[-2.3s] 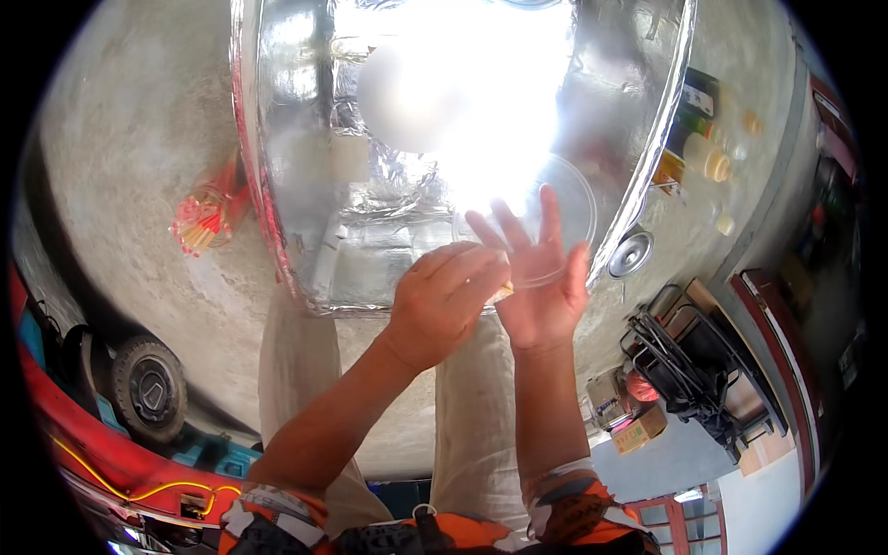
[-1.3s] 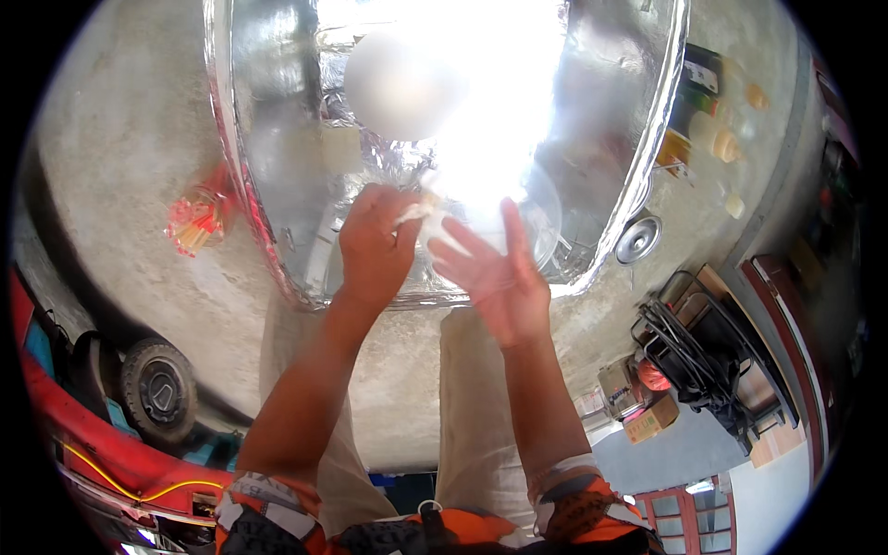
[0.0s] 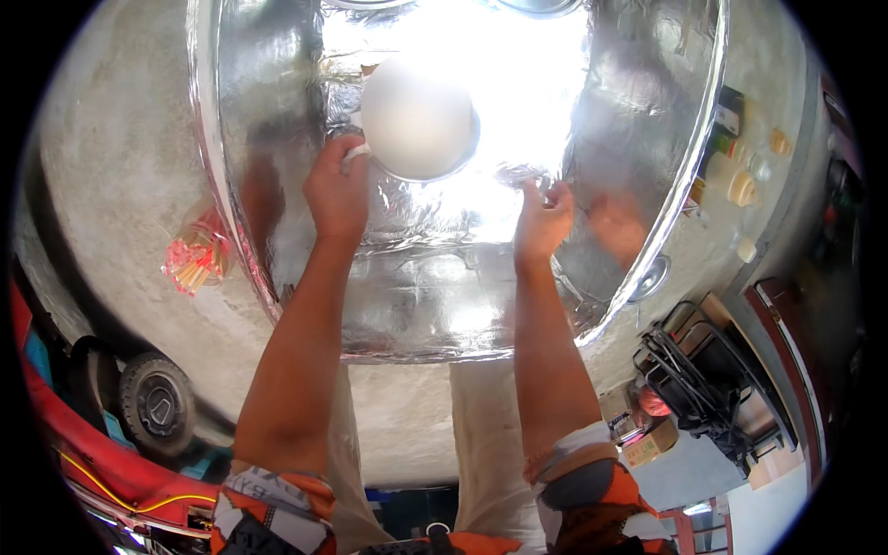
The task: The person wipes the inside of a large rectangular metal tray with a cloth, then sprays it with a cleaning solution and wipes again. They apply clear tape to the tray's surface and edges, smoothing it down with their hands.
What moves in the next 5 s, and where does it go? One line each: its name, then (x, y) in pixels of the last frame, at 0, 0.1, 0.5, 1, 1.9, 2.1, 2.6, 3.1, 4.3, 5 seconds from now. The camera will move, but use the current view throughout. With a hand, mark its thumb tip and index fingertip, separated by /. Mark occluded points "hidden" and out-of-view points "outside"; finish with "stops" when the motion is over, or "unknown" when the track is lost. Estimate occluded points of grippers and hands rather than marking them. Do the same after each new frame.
crumpled white tissue: (358, 150) (361, 148) (378, 168) (401, 221) (453, 85) (455, 103) (461, 144) (397, 152) (408, 324) (412, 336)
steel pot with white contents: (419, 119) (419, 119) (421, 121) (417, 117) (437, 126) (415, 119) (417, 123) (408, 125) stops
left hand: (360, 157)/(358, 144) (361, 152)/(358, 138) (377, 171)/(377, 160) (397, 225)/(395, 215) (440, 90)/(453, 78) (475, 127)/(480, 120) (450, 168)/(456, 164) (394, 184)/(401, 175) (408, 353)/(404, 333) (412, 360)/(409, 338)
right hand: (528, 180)/(556, 180) (495, 161)/(511, 157) (471, 138)/(462, 140) (470, 155)/(467, 156) (458, 159)/(458, 148) (462, 159)/(462, 148) (482, 137)/(477, 129) (455, 142)/(464, 122) (509, 160)/(524, 155) (481, 139)/(498, 121)

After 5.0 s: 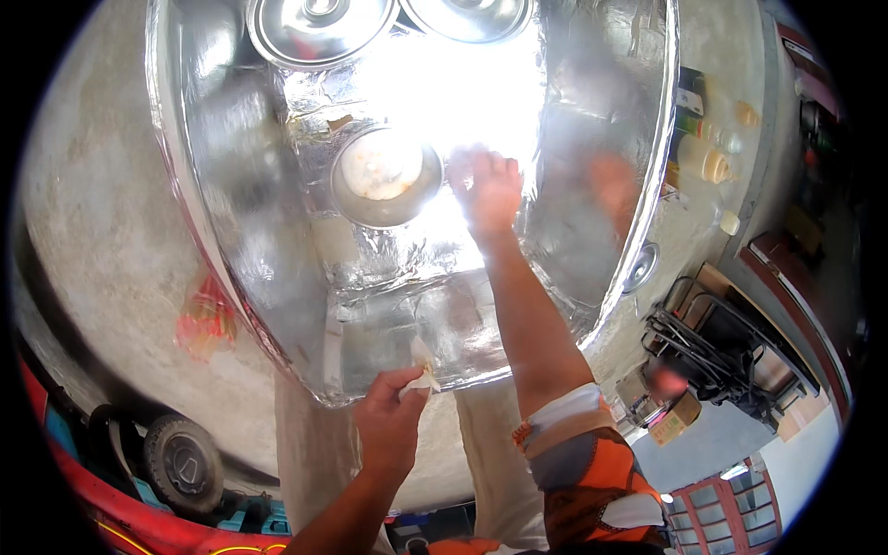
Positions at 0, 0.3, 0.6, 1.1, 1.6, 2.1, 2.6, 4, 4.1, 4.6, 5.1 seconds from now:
clear round plastic lid: hidden (506, 160) (502, 166) (380, 168) (385, 174) (432, 216) (646, 325) hidden hidden hidden hidden
crumpled white tissue: (420, 372) (429, 377) (433, 378) (419, 381) (410, 375) (411, 378) (439, 369) (427, 372) (420, 372) (381, 369) (330, 316)
steel pot with white contents: (386, 176) (386, 176) (386, 176) (386, 176) (387, 178) (424, 218) (636, 316) hidden hidden hidden hidden
round steel lid with knob: (322, 11) (322, 11) (322, 11) (322, 11) (322, 11) (322, 11) (322, 11) (322, 11) (322, 11) (320, 3) (377, 164)
left hand: (424, 393)/(418, 374) (430, 397)/(425, 378) (435, 396)/(430, 376) (421, 395)/(417, 377) (412, 396)/(407, 377) (410, 385)/(408, 367) (436, 370)/(436, 356) (424, 374)/(423, 362) (421, 374)/(420, 362) (379, 374)/(380, 360) (335, 335)/(327, 315)
right hand: (453, 172)/(467, 151) (480, 122)/(482, 77) (520, 160)/(513, 124) (383, 234)/(363, 212) (430, 197)/(431, 188) (490, 269)/(486, 236) (637, 356)/(638, 335) (491, 116)/(482, 125) (444, 95)/(436, 102) (337, 46)/(349, 41) (438, 213)/(443, 186)

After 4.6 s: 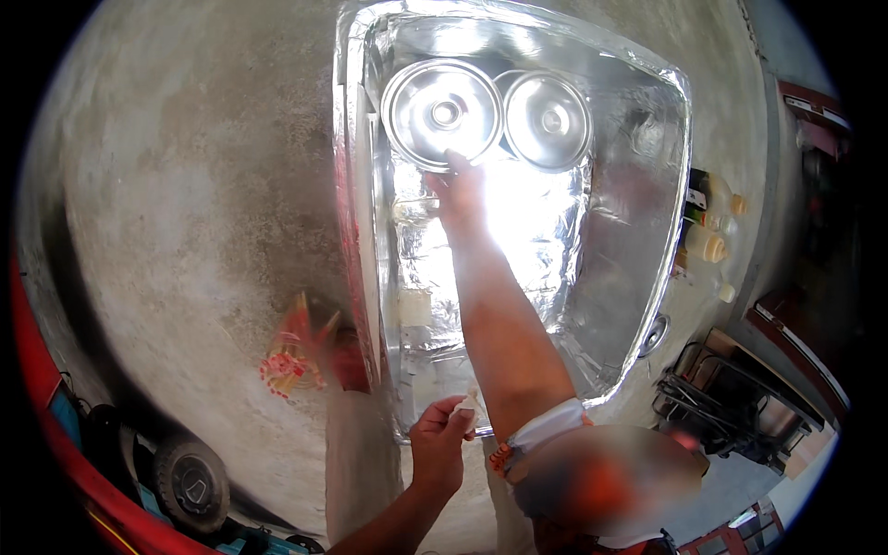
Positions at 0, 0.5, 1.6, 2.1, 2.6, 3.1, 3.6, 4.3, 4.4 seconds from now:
crumpled white tissue: (468, 408) (451, 364) (473, 319) (521, 333) (491, 344) (497, 323) (542, 348) (501, 387) (518, 376)
round steel lid with knob: (443, 115) (492, 261) (527, 337) (524, 333) (542, 318) (586, 320) (555, 336) (568, 324) (553, 326)
left hand: (468, 411)/(466, 401) (452, 378)/(449, 363) (470, 328)/(470, 311) (513, 341)/(522, 328) (483, 349)/(495, 341) (497, 329)/(499, 317) (528, 354)/(541, 343) (492, 393)/(497, 379) (509, 391)/(515, 376)
right hand: (448, 152)/(452, 146) (520, 296)/(523, 277) (555, 349)/(554, 339) (551, 343)/(544, 336) (570, 336)/(563, 331) (564, 340)/(549, 323) (520, 354)/(505, 356) (539, 347)/(503, 339) (527, 348)/(493, 342)

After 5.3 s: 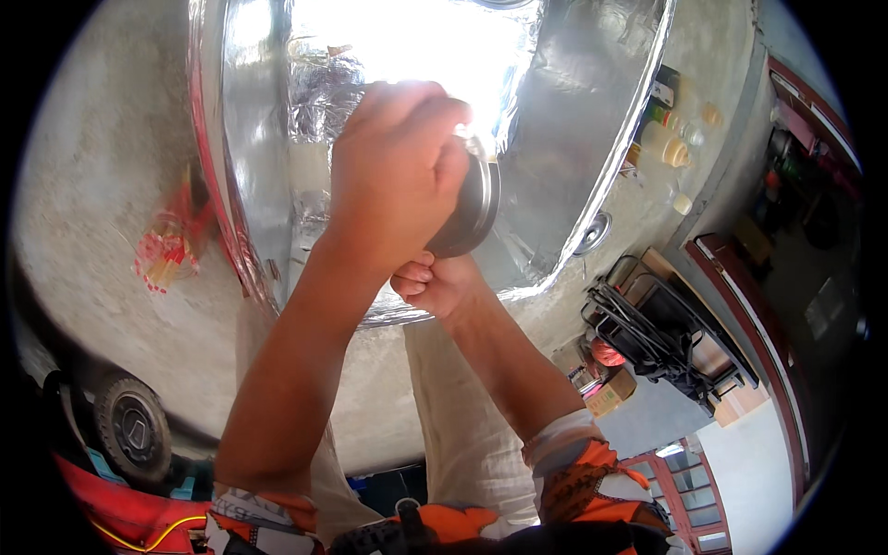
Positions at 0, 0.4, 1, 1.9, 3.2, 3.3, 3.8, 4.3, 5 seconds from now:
crumpled white tissue: (465, 130) (483, 194) (378, 309) (359, 320) (439, 370) (441, 367) (442, 367) (448, 351) (398, 335)
round steel lid with knob: (458, 194) (446, 162) (394, 119) outside (545, 274) (544, 268) (533, 263) (562, 269) (562, 269)
steel pot with orange contents: outside outside outside hidden (544, 258) (541, 254) (531, 246) hidden hidden
left hand: (439, 146)/(455, 127) (462, 243)/(473, 232) (372, 324)/(375, 307) (365, 326)/(372, 310) (430, 372)/(443, 362) (434, 373)/(447, 363) (434, 371)/(446, 360) (436, 354)/(445, 343) (395, 334)/(403, 319)
right hand: (414, 219)/(411, 232) (422, 199)/(411, 201) (420, 161)/(411, 149) outside (539, 295)/(539, 275) (536, 288)/(536, 269) (522, 279)/(514, 271) (598, 267)/(595, 276) outside

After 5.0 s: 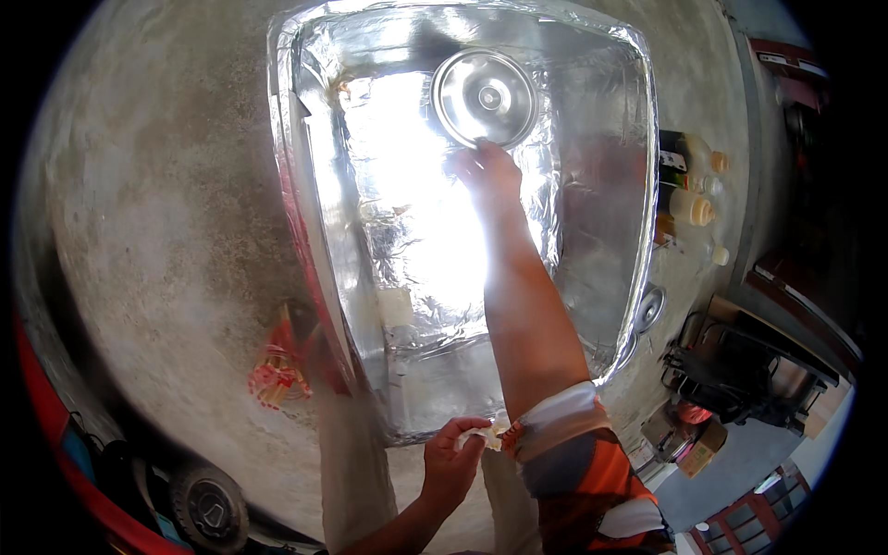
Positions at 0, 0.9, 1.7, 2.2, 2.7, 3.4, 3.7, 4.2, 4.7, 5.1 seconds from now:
crumpled white tissue: (486, 436) (495, 438) (494, 442) (490, 439) (507, 434) (514, 436) (517, 436) (518, 436) (506, 419) (489, 427)
round steel lid with knob: (486, 99) (547, 269) (498, 232) (494, 229) (655, 358) (641, 375) stops
steel pot with yellowish contents: (481, 111) (493, 228) (491, 235) (478, 231) (552, 293) (623, 356) (621, 354) (625, 360) stops
left hand: (483, 435)/(489, 423) (485, 444)/(490, 433) (490, 446)/(494, 433) (484, 443)/(487, 430) (498, 437)/(497, 427) (504, 439)/(508, 429) (507, 438)/(512, 428) (512, 440)/(515, 430) (502, 426)/(501, 417) (481, 429)/(480, 418)
right hand: (466, 148)/(476, 139) (550, 299)/(554, 289) (514, 261)/(522, 256) (505, 261)/(510, 260) (619, 375)/(625, 356) (613, 396)/(617, 379) (608, 395)/(609, 385) (613, 400)/(611, 402) (531, 443)/(537, 428) (493, 439)/(495, 429)

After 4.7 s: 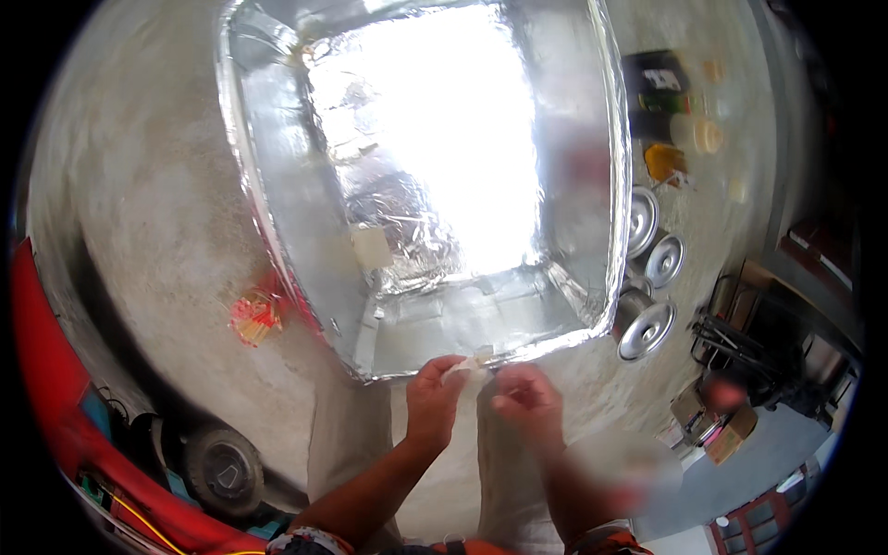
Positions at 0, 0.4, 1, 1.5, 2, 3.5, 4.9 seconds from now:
crumpled white tissue: (472, 366) (444, 370) (403, 341) hidden hidden hidden hidden
left hand: (466, 374)/(467, 364) (435, 371)/(436, 360) (388, 365)/(388, 344) (401, 375)/(403, 358) (404, 379)/(408, 363) (413, 380)/(413, 363) (443, 400)/(438, 376)
right hand: (501, 399)/(508, 380) (448, 385)/(450, 372) (408, 336)/(413, 321) (406, 201)/(407, 197) (395, 240)/(392, 238) (471, 269)/(465, 260) (379, 294)/(381, 293)

